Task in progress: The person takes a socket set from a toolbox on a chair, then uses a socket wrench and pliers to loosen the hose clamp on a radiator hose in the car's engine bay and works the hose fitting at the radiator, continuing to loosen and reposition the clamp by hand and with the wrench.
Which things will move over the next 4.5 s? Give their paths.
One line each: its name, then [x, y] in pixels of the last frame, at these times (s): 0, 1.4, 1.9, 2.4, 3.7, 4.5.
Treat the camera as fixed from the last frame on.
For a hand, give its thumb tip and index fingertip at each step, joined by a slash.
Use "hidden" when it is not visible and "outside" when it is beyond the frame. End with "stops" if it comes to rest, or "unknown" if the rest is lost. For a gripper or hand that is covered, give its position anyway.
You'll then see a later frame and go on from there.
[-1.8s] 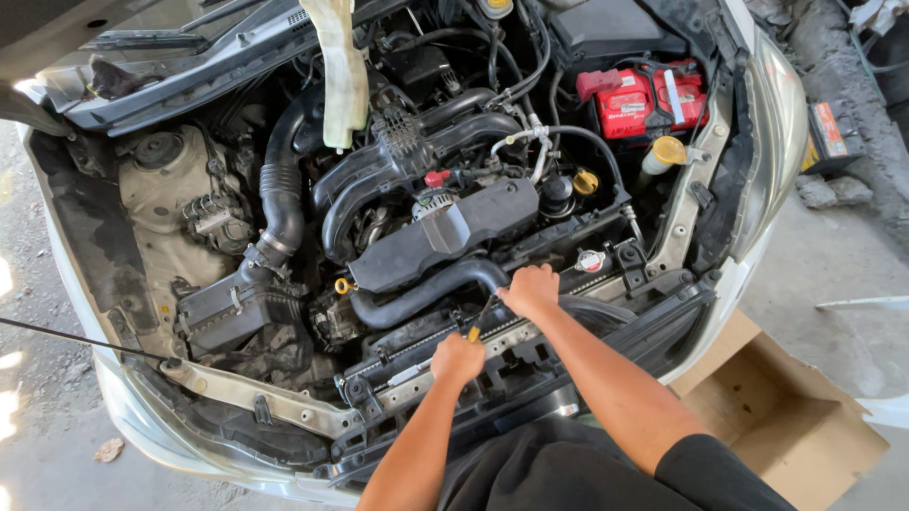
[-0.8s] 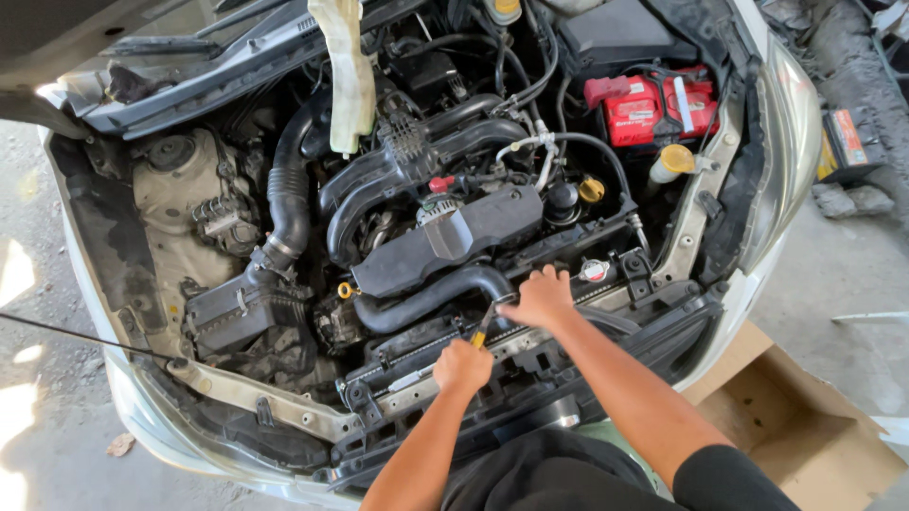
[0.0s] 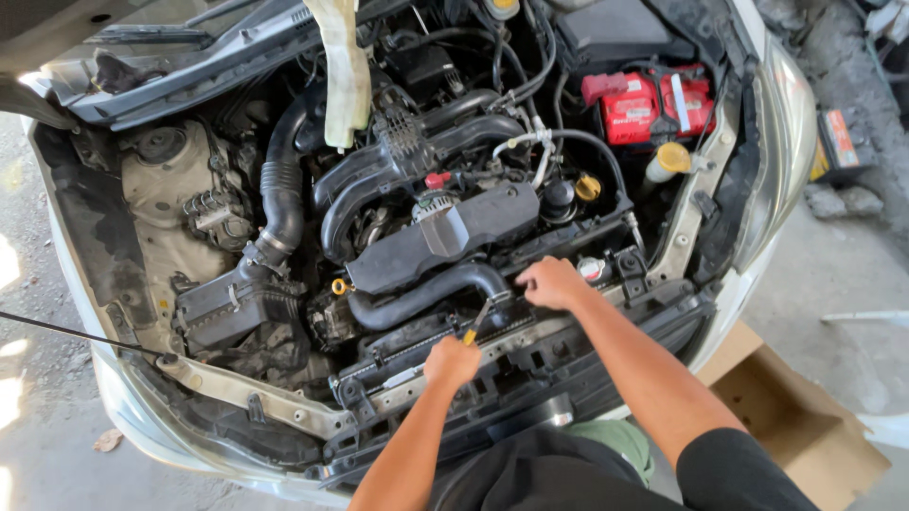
yellow-handled pliers: [474, 328] hidden hidden [420, 342] [469, 319] [471, 321]
right hand: [520, 295]/[514, 284] [804, 484]/[805, 485] outside unknown

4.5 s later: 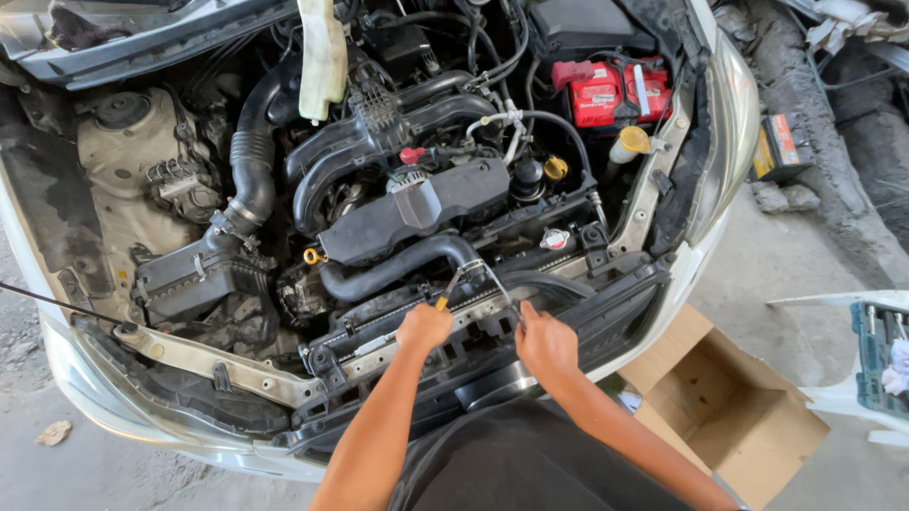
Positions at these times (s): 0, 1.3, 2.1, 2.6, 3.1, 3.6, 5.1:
screwdriver with dark red handle: [514, 311] [513, 314] [513, 315] [512, 314] [506, 314] [491, 315] [512, 302]
right hand: [519, 324]/[523, 306] [518, 335]/[528, 335] [515, 331]/[527, 329] [513, 327]/[525, 328] [509, 330]/[521, 318] [501, 339]/[498, 315] [520, 325]/[516, 306]

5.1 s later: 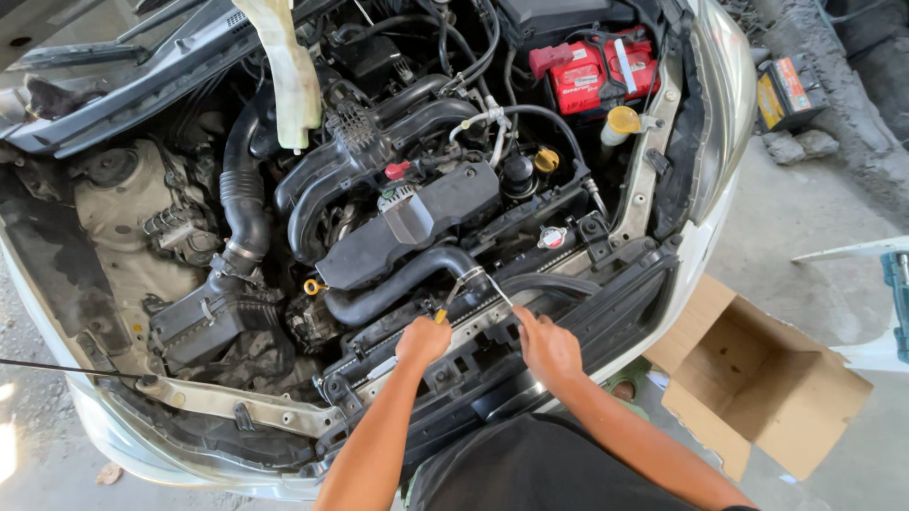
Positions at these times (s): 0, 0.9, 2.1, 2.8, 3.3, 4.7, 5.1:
screwdriver with dark red handle: [511, 305] [517, 311] [503, 323] [500, 326] [498, 324] [492, 285] [542, 285]
right hand: [522, 327]/[516, 309] [529, 329]/[524, 308] [506, 334]/[505, 314] [506, 339]/[505, 319] [500, 340]/[501, 321] [494, 304]/[493, 284] [540, 300]/[547, 282]

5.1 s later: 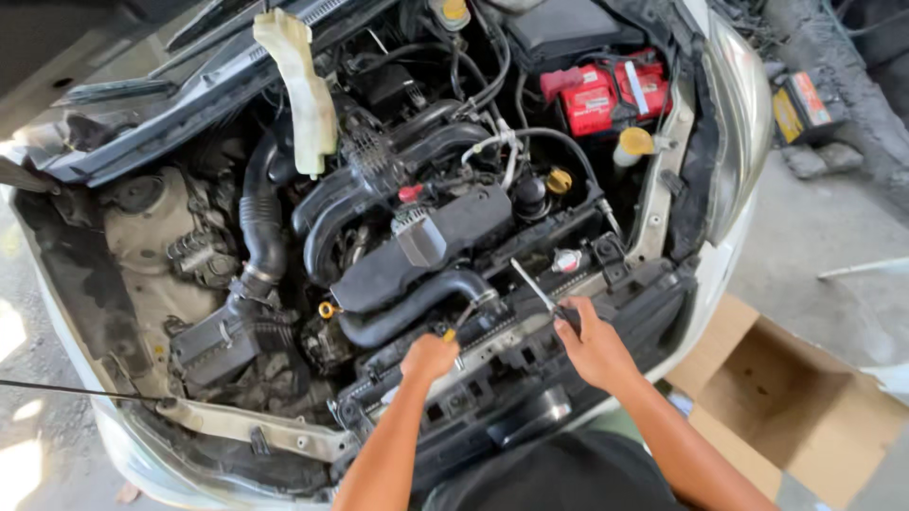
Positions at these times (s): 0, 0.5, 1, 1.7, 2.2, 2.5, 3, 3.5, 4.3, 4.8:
screwdriver with dark red handle: [555, 309] [536, 328] [527, 334] [531, 342] [449, 264] [524, 342] [513, 349] stops
left hand: [452, 340]/[436, 347] [451, 339]/[438, 346] [452, 340]/[438, 347] [453, 342]/[439, 350] [449, 316]/[434, 330] [449, 348]/[438, 353] [449, 344]/[438, 349] stops
right hand: [553, 325]/[560, 306] [540, 337]/[546, 327] [530, 344]/[537, 332] [532, 350]/[540, 340] [458, 276]/[466, 262] [527, 348]/[532, 333] [515, 360]/[523, 347] stops

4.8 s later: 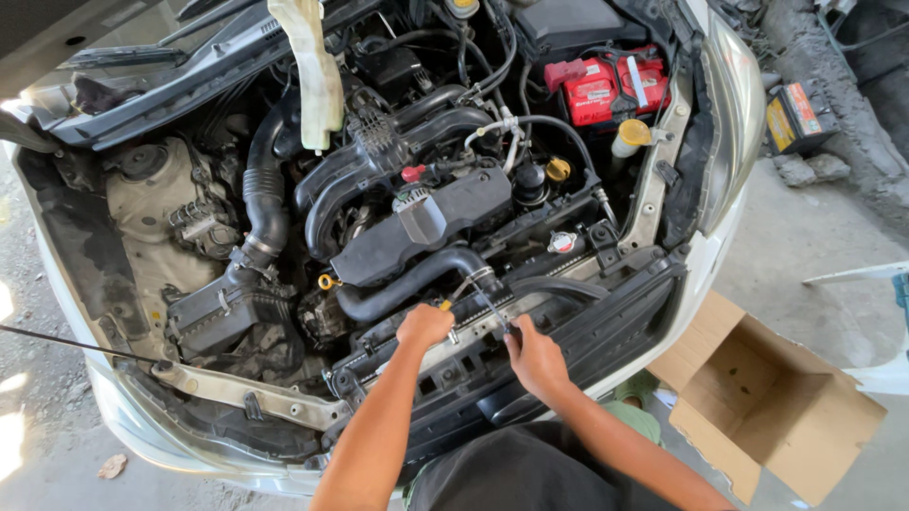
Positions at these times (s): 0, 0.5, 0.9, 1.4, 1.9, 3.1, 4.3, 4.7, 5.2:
yellow-handled pliers: [452, 299] [452, 300] [452, 304] [453, 310] [429, 314] [410, 360] [393, 365] stops
screwdriver with dark red handle: [508, 328] [524, 316] [527, 315] [525, 244] [581, 308] [480, 313] [416, 373] [438, 372] [438, 372]
left hand: [445, 316]/[432, 319] [445, 318]/[433, 322] [449, 320]/[437, 326] [450, 327]/[440, 333] [415, 333]/[412, 343] [417, 385]/[398, 359] [401, 396]/[389, 376] [419, 385]/[407, 363] [461, 308]/[445, 299]
right hand: [508, 336]/[516, 324] [526, 327]/[534, 318] [521, 318]/[530, 309] [520, 258]/[532, 255] [577, 318]/[589, 314] [487, 328]/[488, 314] [433, 380]/[421, 364] [445, 269]/[458, 246] [453, 285]/[456, 258]

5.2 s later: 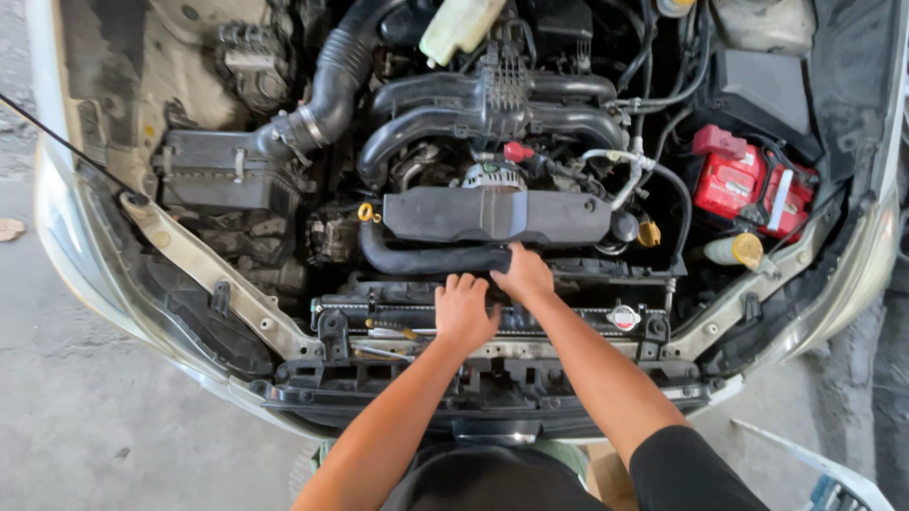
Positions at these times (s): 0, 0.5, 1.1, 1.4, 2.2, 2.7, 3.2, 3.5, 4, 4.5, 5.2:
black radiator hose: [440, 260] [431, 265] [434, 273] [431, 275] [429, 274] [430, 274] [432, 274] [436, 272] [443, 267] [462, 262] [462, 262]
left hand: [496, 309]/[484, 291] [500, 296]/[512, 268] [519, 303]/[530, 300] [521, 307]/[523, 306] [497, 306]/[515, 314] [505, 312]/[510, 314] [508, 312]/[515, 313] [499, 307]/[510, 315] [515, 309]/[518, 306] [448, 333]/[456, 301] [418, 331]/[420, 319]
right hand: [492, 275]/[509, 248] [507, 283]/[510, 252] [532, 349]/[548, 316] [534, 349]/[549, 321] [533, 348]/[549, 320] [533, 348]/[551, 321] [534, 350]/[551, 321] [534, 349]/[551, 321] [532, 348]/[554, 321] [530, 337]/[551, 318] [550, 412]/[561, 396]

